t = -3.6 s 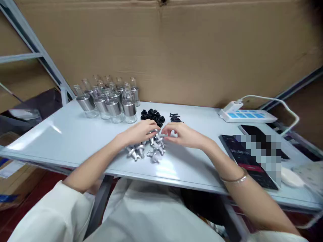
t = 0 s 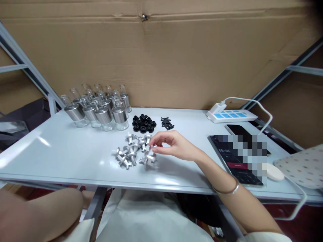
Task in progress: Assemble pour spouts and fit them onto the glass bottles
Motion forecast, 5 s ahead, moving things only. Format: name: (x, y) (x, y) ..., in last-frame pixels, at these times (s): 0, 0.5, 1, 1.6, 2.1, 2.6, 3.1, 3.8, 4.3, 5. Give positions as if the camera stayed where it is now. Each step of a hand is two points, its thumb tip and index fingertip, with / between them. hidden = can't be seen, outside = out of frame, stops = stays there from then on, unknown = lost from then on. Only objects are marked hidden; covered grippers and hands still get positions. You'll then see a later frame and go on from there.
silver metal pour spout: (151, 150) (154, 143) (159, 143) (158, 143) (157, 142) (156, 143) (153, 138) stops
tiny black spout cap: hidden hidden (178, 140) (176, 140) (175, 141) (176, 141) (170, 135) hidden hidden (160, 134)
right hand: (152, 150)/(150, 148) (153, 146)/(157, 145) (170, 124)/(169, 123) (178, 140)/(177, 140) (179, 140)/(176, 140) (179, 141)/(177, 141) (172, 140)/(175, 140) (161, 152)/(162, 153) (176, 150)/(174, 145) (161, 137)/(162, 136)

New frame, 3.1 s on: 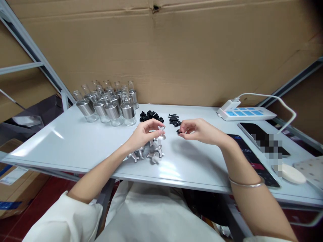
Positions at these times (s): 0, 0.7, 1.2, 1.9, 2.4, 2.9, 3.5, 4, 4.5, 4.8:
silver metal pour spout: (162, 133) (162, 133) (162, 133) (164, 133) (163, 135) (165, 138) (165, 135) (168, 132) (169, 133) (175, 123)
tiny black spout cap: (179, 132) hidden hidden (170, 130) (169, 134) (171, 135) (169, 132) hidden hidden hidden
left hand: (166, 133)/(163, 129) (166, 133)/(164, 130) (165, 132)/(163, 129) (166, 136)/(166, 131) (167, 139)/(164, 127) (168, 140)/(164, 122) (168, 137)/(160, 123) (169, 139)/(165, 130) (167, 137)/(167, 131) (153, 121)/(158, 119)
right hand: (181, 136)/(184, 136) (169, 148)/(170, 149) (185, 146)/(183, 142) (170, 133)/(171, 132) (169, 138)/(169, 136) (171, 135)/(166, 135) (169, 131)/(165, 132) (170, 128)/(172, 130) (168, 129)/(170, 131) (175, 120)/(178, 122)

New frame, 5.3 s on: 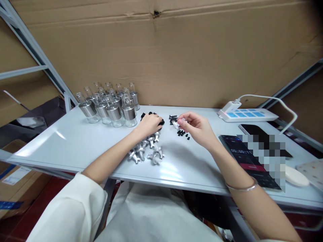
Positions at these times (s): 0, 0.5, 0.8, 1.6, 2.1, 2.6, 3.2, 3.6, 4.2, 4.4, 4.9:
silver metal pour spout: (176, 124) (179, 122) (176, 123) (171, 129) (170, 130) (168, 131) (171, 127) (172, 133) (168, 135) (168, 135) hidden
round black stopper: (161, 122) (163, 121) (160, 124) (165, 129) (165, 130) (164, 131) (167, 127) (169, 131) (166, 130) stops
left hand: (161, 126)/(160, 124) (160, 124)/(164, 119) (158, 130)/(156, 118) (163, 134)/(162, 126) (165, 133)/(163, 130) (165, 135)/(164, 131) (166, 136)/(166, 123) (167, 134)/(168, 127) stops
right hand: (177, 121)/(178, 123) (180, 119)/(182, 121) (177, 121)/(182, 124) (171, 130)/(171, 128) (171, 132)/(172, 130) (169, 133)/(172, 132) (172, 127)/(171, 127) (172, 129)/(170, 130) (167, 130)/(166, 129) (167, 132)/(165, 130) (166, 135)/(166, 129)

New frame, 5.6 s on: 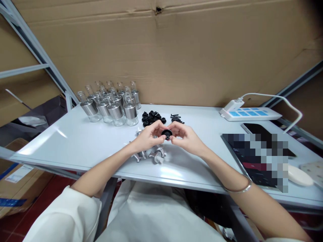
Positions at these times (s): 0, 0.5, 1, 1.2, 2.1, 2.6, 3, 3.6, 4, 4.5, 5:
silver metal pour spout: hidden hidden hidden hidden (167, 125) (167, 128) (168, 132) (169, 132) (169, 131) stops
black spout flip lid: hidden hidden hidden hidden hidden hidden hidden hidden (178, 123) (182, 121) (176, 134)
left hand: (167, 139)/(166, 133) (168, 136)/(165, 129) (167, 139)/(164, 131) (168, 138)/(165, 131) (168, 136)/(164, 128) (167, 138)/(171, 128) (169, 143)/(176, 132) (169, 145)/(175, 137) (168, 143)/(174, 135) (166, 140)/(173, 132) (165, 140)/(168, 122)
right hand: (169, 139)/(167, 134) (167, 136)/(164, 129) (167, 138)/(166, 134) (166, 137)/(167, 133) (168, 136)/(173, 129) (167, 134)/(171, 132) (168, 138)/(172, 138) (185, 122)/(181, 123) (179, 125)/(176, 124) (180, 116)/(183, 120) (174, 131)/(175, 129)

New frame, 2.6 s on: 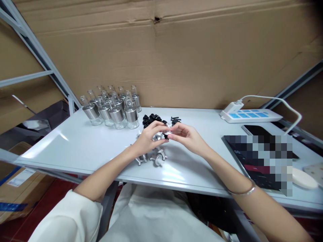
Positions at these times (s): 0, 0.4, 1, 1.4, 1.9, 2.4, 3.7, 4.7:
silver metal pour spout: (168, 131) (168, 135) (169, 135) (169, 134) (167, 131) (168, 132) (171, 140) (168, 131)
round black stopper: (167, 136) (167, 141) (168, 143) (168, 142) (166, 139) (166, 138) (169, 145) (167, 137)
black spout flip lid: hidden hidden hidden (178, 126) (182, 124) (177, 136) (172, 131) (169, 123)
left hand: (168, 140)/(171, 131) (170, 146)/(176, 135) (169, 147)/(176, 140) (168, 146)/(175, 138) (167, 143)/(173, 135) (166, 142)/(168, 125) (167, 149)/(172, 127) (165, 141)/(167, 121)
right hand: (167, 137)/(171, 134) (168, 141)/(172, 140) (185, 125)/(181, 126) (180, 128)/(177, 127) (180, 119)/(184, 123) (174, 134)/(175, 131) (172, 131)/(174, 130) (171, 138)/(168, 125)

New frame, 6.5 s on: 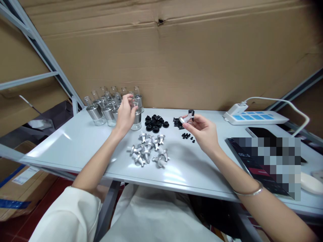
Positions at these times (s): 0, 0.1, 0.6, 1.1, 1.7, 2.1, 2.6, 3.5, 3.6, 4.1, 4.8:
silver metal pour spout: (185, 119) (188, 118) (203, 112) (207, 108) (193, 117) (192, 119) (191, 121) (188, 125) (188, 126) (190, 122) (130, 95)
round black stopper: (180, 123) (183, 122) (196, 115) (203, 115) (191, 124) (189, 126) (189, 128) (186, 132) (185, 133) (188, 129) hidden
black spout flip lid: (191, 112) (195, 111) (211, 105) (213, 99) (197, 105) (196, 107) (193, 109) (189, 116) (189, 117) (190, 113) (127, 88)
glass bottle with steel sleeve: (135, 117) (137, 116) (184, 138) (181, 143) (182, 143) (181, 145) (181, 146) (179, 149) (179, 150) (183, 146) (134, 115)
left hand: (136, 107)/(134, 97) (140, 106)/(138, 98) (186, 126)/(183, 118) (188, 135)/(181, 120) (189, 108)/(199, 123) (192, 112)/(198, 130) (193, 118)/(193, 132) (185, 121)/(186, 133) (186, 121)/(187, 134) (187, 113)/(194, 125) (125, 89)/(131, 98)
right hand: (183, 123)/(184, 120) (185, 121)/(187, 118) (200, 114)/(200, 114) (212, 112)/(200, 114) (193, 117)/(190, 116) (192, 120)/(189, 118) (190, 122)/(190, 120) (189, 127)/(190, 127) (190, 127)/(189, 126) (199, 119)/(199, 114) (204, 106)/(201, 109)

